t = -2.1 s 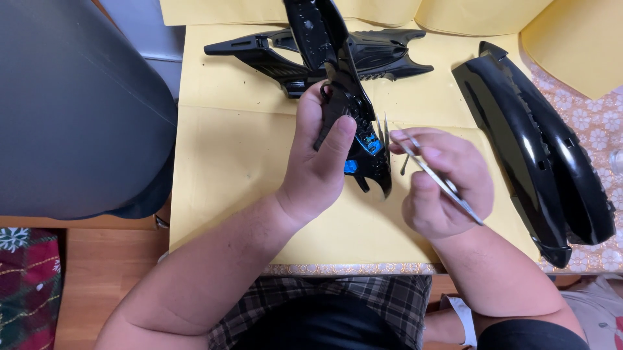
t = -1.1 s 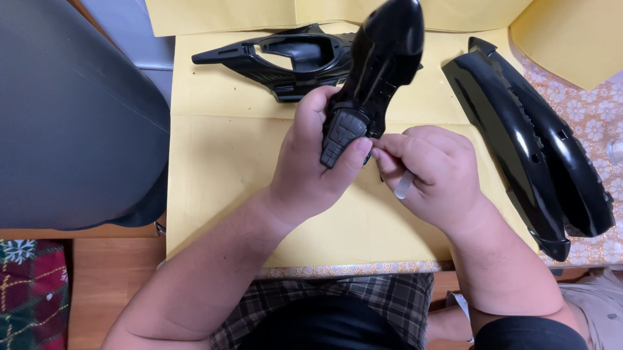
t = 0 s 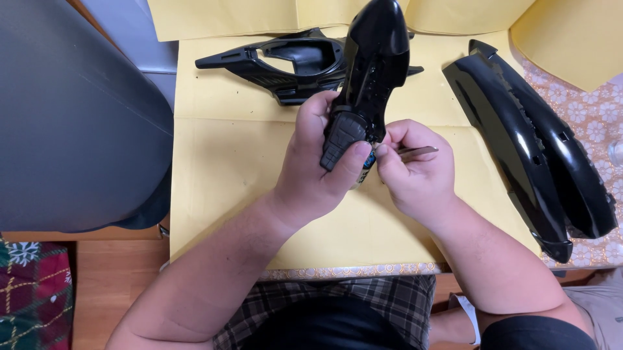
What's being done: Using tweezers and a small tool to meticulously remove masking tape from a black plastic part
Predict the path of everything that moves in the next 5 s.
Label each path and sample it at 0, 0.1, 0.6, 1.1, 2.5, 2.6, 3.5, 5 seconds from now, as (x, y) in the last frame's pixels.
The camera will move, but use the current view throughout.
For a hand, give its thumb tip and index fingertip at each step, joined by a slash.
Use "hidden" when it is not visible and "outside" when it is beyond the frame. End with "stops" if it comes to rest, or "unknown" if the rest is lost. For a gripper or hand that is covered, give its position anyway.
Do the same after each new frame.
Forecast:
black plastic part with blue accents: (364, 97) (362, 95) (355, 95) (351, 98) (348, 95) (349, 96) (354, 103) (357, 105)
silver curved tweezers: (411, 152) (414, 149) (422, 149) (433, 159) (405, 133) (406, 135) (418, 140) (422, 139)
left hand: (362, 147)/(334, 98) (360, 146)/(335, 96) (351, 135)/(345, 99) (341, 116)/(352, 95) (335, 107)/(351, 94) (337, 108)/(352, 94) (344, 113)/(357, 110) (345, 115)/(360, 105)
right hand: (379, 146)/(381, 152) (383, 142)/(383, 150) (387, 148)/(384, 146) (391, 148)/(391, 166) (408, 131)/(402, 130) (408, 132)/(405, 130) (404, 139)/(409, 137) (404, 135)/(411, 138)

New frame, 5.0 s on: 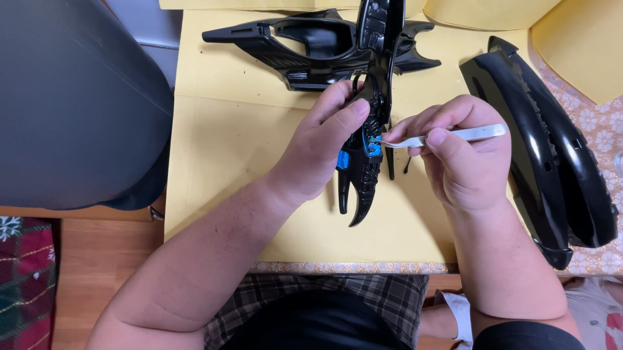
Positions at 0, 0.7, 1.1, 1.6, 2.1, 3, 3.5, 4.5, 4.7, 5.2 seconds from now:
black plastic part with blue accents: (378, 95) (377, 96) (377, 96) (376, 95) (375, 96) (344, 71) (346, 78) (357, 83) stops
silver curved tweezers: (446, 137) (442, 136) (443, 135) (443, 135) (441, 135) (419, 99) (416, 99) (426, 97) stops
left hand: (365, 105)/(380, 96) (365, 104)/(381, 94) (364, 103)/(381, 93) (364, 104)/(381, 92) (363, 103)/(381, 93) (338, 89)/(358, 74) (358, 107)/(356, 67) (363, 122)/(337, 111) (361, 123)/(337, 105) (356, 123)/(335, 102)
right hand: (428, 132)/(433, 136) (424, 134)/(429, 134) (428, 131)/(431, 133) (425, 130)/(429, 135) (425, 133)/(428, 133) (374, 168)/(400, 94) (373, 157)/(389, 95) (392, 156)/(402, 95) (393, 155)/(401, 96) (389, 153)/(397, 97)

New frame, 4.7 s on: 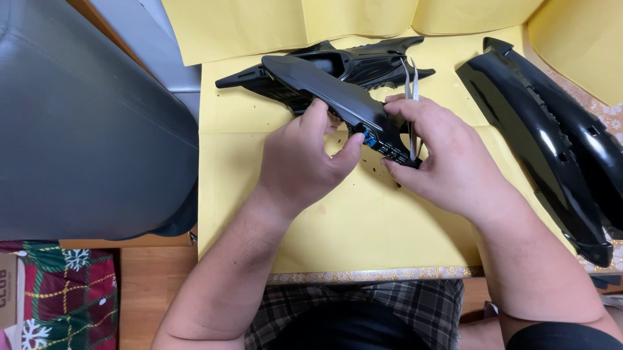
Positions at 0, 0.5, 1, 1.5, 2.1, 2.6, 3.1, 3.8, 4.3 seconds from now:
left hand: (355, 138)/(332, 125) (351, 139)/(330, 123) (353, 136)/(332, 120) (348, 139)/(332, 109) (346, 137)/(332, 104) (346, 137)/(333, 109) (350, 133)/(324, 90) (350, 135)/(328, 107) (350, 136)/(330, 105)
right hand: (390, 163)/(388, 110) (386, 162)/(384, 112) (384, 162)/(384, 109) (385, 163)/(383, 107) (383, 162)/(381, 105) (384, 162)/(381, 105) (378, 162)/(384, 104) (375, 158)/(381, 104) (376, 156)/(385, 102)

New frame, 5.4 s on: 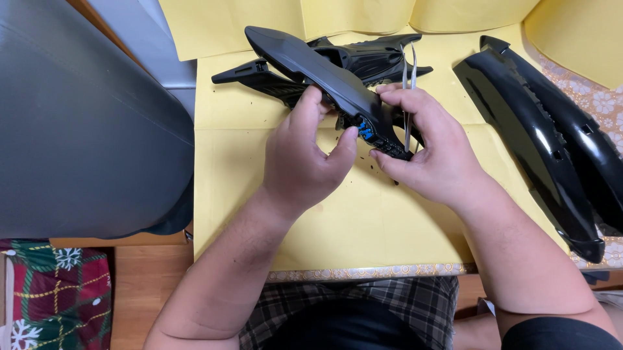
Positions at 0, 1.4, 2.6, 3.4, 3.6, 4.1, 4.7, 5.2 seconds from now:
black plastic part with blue accents: (341, 93) (355, 77) (322, 82) (327, 93) (335, 94) (338, 102) (354, 112) (354, 111)
silver curved tweezers: (408, 99) (408, 96) (467, 112) (450, 123) (469, 120) (427, 155) (424, 164) (425, 157)
left hand: (349, 132)/(334, 100) (322, 112)/(335, 135) (335, 117)/(336, 72) (332, 124)/(344, 88) (324, 129)/(348, 93) (337, 145)/(339, 96) (349, 150)/(331, 96) (347, 154)/(335, 100)
right hand: (375, 152)/(386, 97) (367, 159)/(391, 89) (458, 116)/(444, 109) (429, 112)/(429, 105) (443, 113)/(451, 104) (411, 164)/(409, 149) (406, 170)/(407, 156) (407, 165)/(407, 151)

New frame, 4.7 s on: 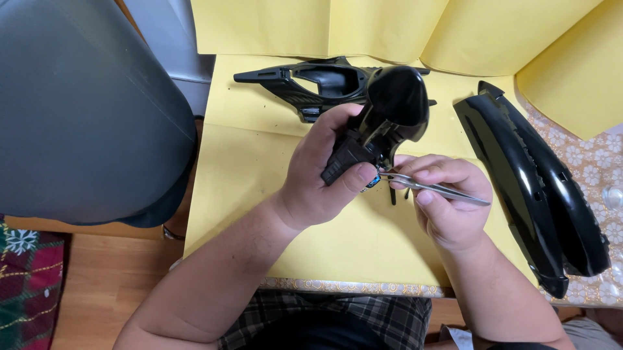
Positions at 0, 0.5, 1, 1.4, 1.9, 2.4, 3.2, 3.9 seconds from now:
black plastic part with blue accents: (380, 131) (381, 131) (385, 132) (389, 132) (392, 134) (378, 123) (387, 129) (394, 135)
silver curved tweezers: (436, 189) (436, 183) (433, 174) (426, 170) stops
right hand: (418, 192)/(421, 179) (418, 188)/(420, 174) (415, 178)/(412, 169) (410, 177)/(408, 166) (409, 177)/(405, 168) (419, 176)/(415, 164) (412, 178)/(411, 168) (412, 178)/(410, 168)

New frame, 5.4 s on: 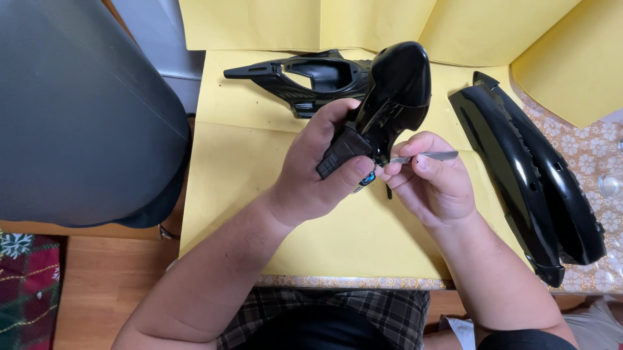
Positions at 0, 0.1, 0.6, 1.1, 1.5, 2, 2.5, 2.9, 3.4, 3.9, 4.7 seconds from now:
black plastic part with blue accents: (380, 119) (381, 120) (377, 118) (357, 110) (363, 113) (367, 114) (369, 115) (371, 114) (369, 114) (370, 115) (368, 110)
silver curved tweezers: (420, 157) (420, 158) (420, 161) (428, 164) (429, 178) (428, 194) (418, 207) (422, 204) (405, 207) (413, 199) (432, 163)
left hand: (367, 161)/(354, 106) (368, 161)/(356, 108) (366, 163)/(355, 109) (348, 132)/(360, 105) (354, 131)/(363, 106) (357, 134)/(366, 109) (359, 133)/(367, 113) (360, 134)/(367, 115) (359, 133)/(366, 116) (360, 135)/(367, 117) (358, 143)/(355, 104)
right hand: (415, 164)/(407, 153) (415, 162)/(407, 154) (417, 168)/(409, 161) (421, 171)/(414, 155) (407, 183)/(408, 167) (401, 188)/(400, 178) (396, 189)/(394, 185) (396, 188)/(393, 184) (386, 187)/(383, 183) (398, 183)/(394, 175) (421, 168)/(417, 154)

